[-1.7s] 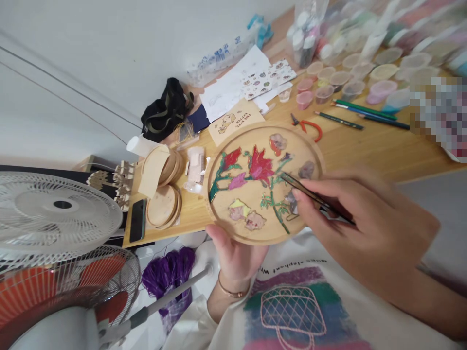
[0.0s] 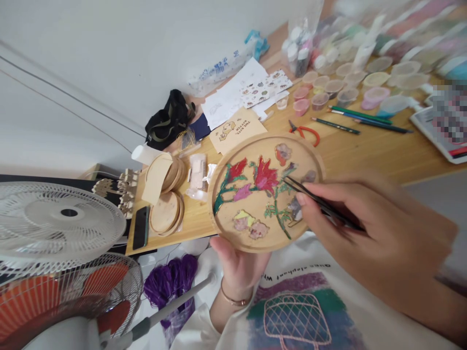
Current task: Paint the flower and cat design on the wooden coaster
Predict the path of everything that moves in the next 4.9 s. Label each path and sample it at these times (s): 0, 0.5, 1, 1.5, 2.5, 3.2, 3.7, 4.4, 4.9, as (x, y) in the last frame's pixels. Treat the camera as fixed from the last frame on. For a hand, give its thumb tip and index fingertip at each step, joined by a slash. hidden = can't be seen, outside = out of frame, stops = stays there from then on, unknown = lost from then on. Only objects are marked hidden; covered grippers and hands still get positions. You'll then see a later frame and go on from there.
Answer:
round wooden coaster with flower and cat design: (268, 192) (268, 192) (269, 193) (268, 193) (271, 196) (280, 199) (279, 198) (283, 202) (285, 202)
black tweezers: (325, 204) (335, 202) (339, 205) (331, 207) (347, 184) (356, 187) (363, 189) (360, 188) (366, 184)
left hand: (208, 232)/(233, 183) (207, 232)/(229, 180) (206, 235)/(237, 185) (212, 234)/(225, 182) (200, 214)/(229, 181) (207, 215)/(234, 180) (210, 214)/(232, 180) (215, 209)/(243, 181) (214, 209)/(241, 179)
right hand: (307, 192)/(308, 187) (312, 188)/(318, 187) (315, 191)/(320, 189) (314, 196)/(316, 193) (341, 185)/(347, 179) unknown

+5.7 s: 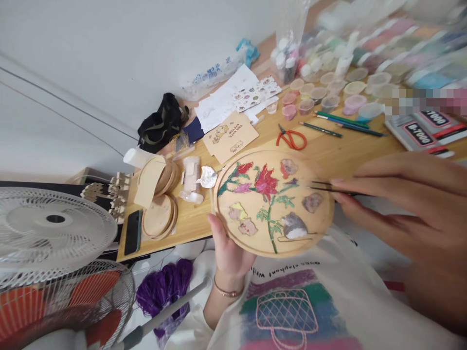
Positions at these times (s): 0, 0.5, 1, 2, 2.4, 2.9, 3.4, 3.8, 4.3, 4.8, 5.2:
round wooden coaster with flower and cat design: (272, 201) (272, 202) (241, 202) (234, 203) (235, 202) (240, 202) (255, 200) (256, 201) (257, 202) stops
black tweezers: (346, 190) (338, 183) (331, 166) (331, 172) (329, 157) hidden hidden hidden hidden hidden hidden
crumpled white tissue: hidden hidden (278, 167) (278, 167) (278, 167) (278, 168) (256, 184) (259, 188) (261, 188) (261, 191) (263, 188)
left hand: (206, 209)/(238, 182) (206, 209)/(234, 182) (199, 210)/(223, 189) (197, 212)/(219, 193) (198, 212)/(220, 192) (199, 211)/(224, 190) (210, 207)/(236, 189) (214, 206)/(239, 190) (214, 205)/(241, 191) (216, 204)/(244, 191) (215, 204)/(240, 189)
right hand: (359, 223)/(343, 207) (346, 203)/(328, 197) (316, 165)/(315, 162) (326, 171)/(327, 173) (315, 156)/(319, 155) (299, 165)/(292, 166) (288, 180)/(276, 183) (303, 176)/(287, 185) (294, 185)/(291, 184) (297, 183)/(287, 182) (292, 185)/(285, 184)

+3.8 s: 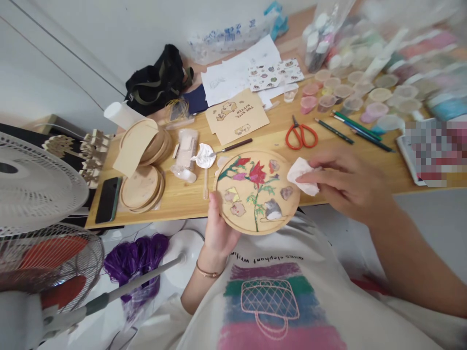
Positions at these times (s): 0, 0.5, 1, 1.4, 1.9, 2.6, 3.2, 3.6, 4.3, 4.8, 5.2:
round wooden coaster with flower and cat design: (258, 191) (259, 193) (261, 193) (262, 193) (264, 193) (267, 197) (270, 198) (271, 198) (273, 199) (271, 197) (261, 177)
crumpled white tissue: (304, 176) (303, 176) (300, 181) (303, 177) (299, 179) (304, 184) (308, 188) (307, 188) (316, 190) (315, 186) (307, 168)
left hand: (211, 188)/(241, 176) (212, 187)/(243, 178) (214, 187)/(245, 178) (213, 186)/(242, 175) (216, 186)/(245, 176) (216, 187)/(245, 177) (216, 190)/(246, 177) (215, 191)/(246, 178) (223, 188)/(255, 182) (224, 188)/(253, 180) (227, 179)/(246, 168)
right hand: (317, 175)/(299, 181) (306, 182)/(302, 180) (310, 180)/(298, 178) (305, 181)/(295, 179) (305, 183)/(296, 188) (314, 190)/(299, 191) (323, 199)/(303, 193) (323, 203)/(304, 196) (322, 198)/(309, 197) (318, 190)/(313, 195) (312, 172)/(302, 168)

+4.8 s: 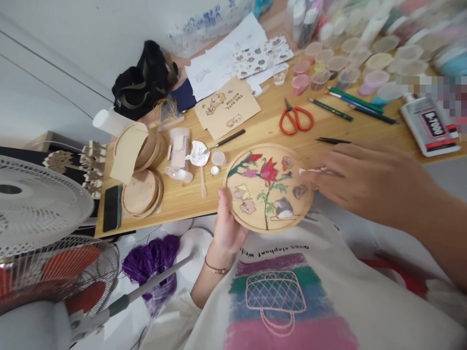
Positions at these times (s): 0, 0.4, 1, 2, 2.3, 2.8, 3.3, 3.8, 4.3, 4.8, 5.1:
round wooden coaster with flower and cat design: (269, 188) (257, 168) (254, 167) (256, 168) (256, 169) (257, 168) (259, 170) (257, 168) (259, 167) (261, 170) (266, 168)
crumpled white tissue: (310, 171) (304, 156) (307, 150) (315, 152) (315, 155) (310, 154) (318, 156) stops
left hand: (219, 184)/(248, 172) (223, 175)/(241, 161) (220, 174)/(239, 161) (220, 176)/(240, 163) (220, 176)/(240, 163) (220, 178)/(240, 165) (224, 179)/(243, 168) (229, 177)/(245, 166) (240, 178)/(241, 177) (243, 186)/(237, 171) (237, 183)/(241, 178)
right hand: (315, 175)/(311, 180) (310, 156)/(299, 154) (304, 154)/(303, 146) (301, 156)/(316, 132) (304, 155)/(307, 144) (308, 153)/(304, 153) (310, 156)/(324, 131) (286, 178)/(285, 166) (277, 189)/(288, 160) (277, 188)/(285, 160) (280, 184)/(286, 153)

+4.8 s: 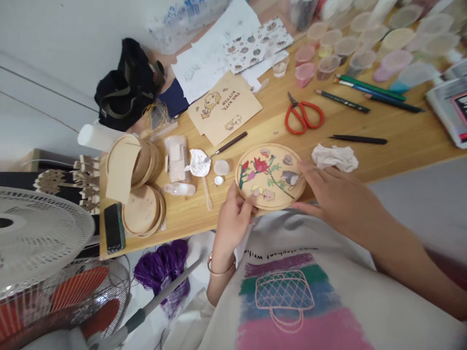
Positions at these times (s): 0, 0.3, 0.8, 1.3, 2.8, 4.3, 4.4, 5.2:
left hand: (252, 197)/(243, 179) (246, 195)/(248, 187) (246, 201)/(244, 184) (239, 203)/(242, 185) (259, 205)/(240, 178) stops
right hand: (290, 196)/(296, 164) (293, 192)/(296, 157) (297, 194)/(298, 161) (302, 185)/(297, 159) (315, 164)/(299, 161) (302, 149)/(303, 149) (302, 150)/(301, 145) (296, 154)/(293, 148)

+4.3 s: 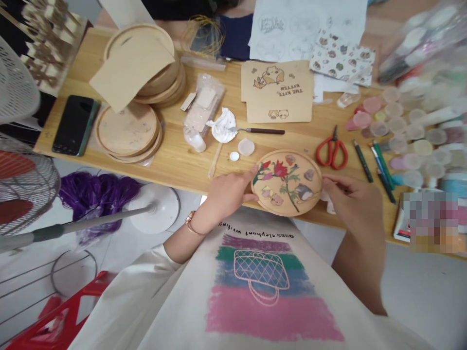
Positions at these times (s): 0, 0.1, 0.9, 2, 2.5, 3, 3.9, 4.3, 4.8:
round wooden coaster with flower and cat design: (287, 182) (288, 182) (285, 179) (295, 175) (333, 170) (334, 175) (291, 173) (285, 172) (285, 173)
left hand: (258, 200)/(256, 168) (258, 200)/(255, 168) (257, 197)/(251, 167) (258, 198)/(252, 163) (290, 186)/(264, 192) (296, 200)/(267, 206) (265, 197)/(264, 185) (266, 201)/(266, 190) (268, 202)/(267, 192)
right hand: (321, 178)/(318, 178) (323, 179)/(320, 175) (312, 178)/(309, 171) (320, 168)/(321, 163) unknown

